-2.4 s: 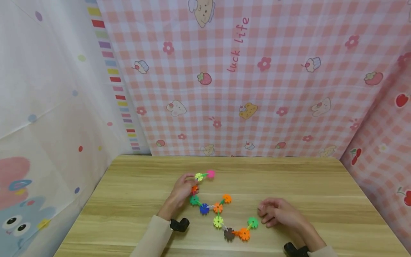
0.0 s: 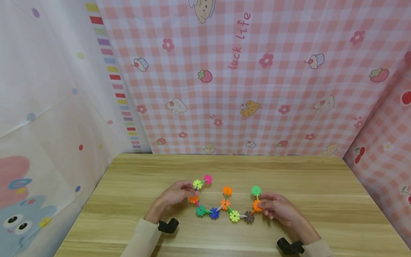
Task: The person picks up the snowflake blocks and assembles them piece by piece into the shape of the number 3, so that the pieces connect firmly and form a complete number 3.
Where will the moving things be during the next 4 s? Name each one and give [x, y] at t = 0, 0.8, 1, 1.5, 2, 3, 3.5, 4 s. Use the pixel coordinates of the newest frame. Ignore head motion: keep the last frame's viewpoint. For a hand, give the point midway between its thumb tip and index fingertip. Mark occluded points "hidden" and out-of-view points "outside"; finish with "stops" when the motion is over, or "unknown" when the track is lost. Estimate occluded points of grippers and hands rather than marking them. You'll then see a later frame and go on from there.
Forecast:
colorful snowflake block assembly: [225, 204] [226, 197] [226, 194] [227, 193] [227, 193] [227, 195] [227, 196] hidden
left hand: [197, 188] [200, 180] [200, 176] [200, 179] [197, 185] [190, 196] [192, 195] unknown
right hand: [254, 198] [255, 190] [255, 189] [254, 190] [253, 192] [251, 186] [247, 188] unknown

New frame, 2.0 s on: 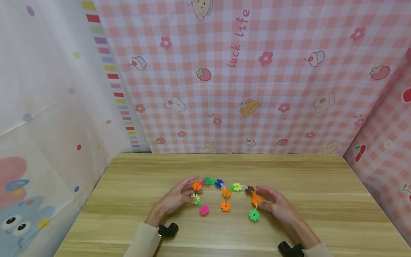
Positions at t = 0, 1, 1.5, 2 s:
left hand: [197, 185] [189, 195] [192, 195] unknown

